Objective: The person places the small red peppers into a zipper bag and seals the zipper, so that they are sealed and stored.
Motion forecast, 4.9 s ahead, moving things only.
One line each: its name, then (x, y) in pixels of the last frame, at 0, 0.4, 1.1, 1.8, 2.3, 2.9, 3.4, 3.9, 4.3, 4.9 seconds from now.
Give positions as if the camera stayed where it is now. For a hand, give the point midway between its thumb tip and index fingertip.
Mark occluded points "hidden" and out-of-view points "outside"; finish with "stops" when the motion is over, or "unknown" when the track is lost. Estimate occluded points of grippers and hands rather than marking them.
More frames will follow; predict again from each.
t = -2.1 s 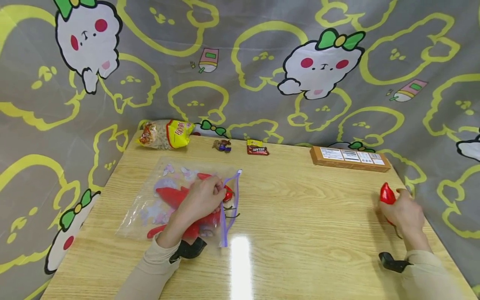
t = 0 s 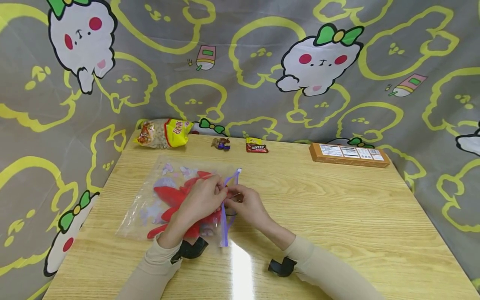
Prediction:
clear zipper bag with purple seal: (181, 202) (181, 202) (200, 208) (222, 217) (248, 219) (265, 196) (260, 192) (259, 197) (258, 194) (254, 196)
left hand: (232, 190) (232, 190) (248, 206) (250, 251) (248, 275) (226, 196) (212, 150) (308, 160) (333, 160) (321, 160)
right hand: (232, 195) (230, 197) (274, 189) (289, 202) (321, 203) (339, 178) (340, 160) (337, 160) (337, 162) (331, 162)

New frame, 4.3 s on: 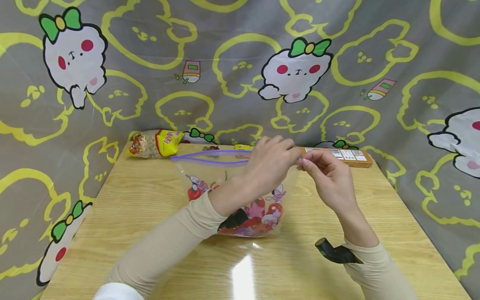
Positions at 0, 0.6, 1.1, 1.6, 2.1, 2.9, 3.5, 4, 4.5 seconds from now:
clear zipper bag with purple seal: (239, 193) (234, 196) (234, 196) (238, 195) (236, 196) (241, 195) (243, 194) (243, 193) (247, 200)
left hand: (304, 159) (294, 159) (296, 160) (278, 158) (283, 160) (232, 157) (202, 156) (203, 156) (212, 163)
right hand: (309, 161) (303, 161) (302, 161) (306, 160) (297, 162) (307, 160) (308, 160) (309, 157) (262, 172)

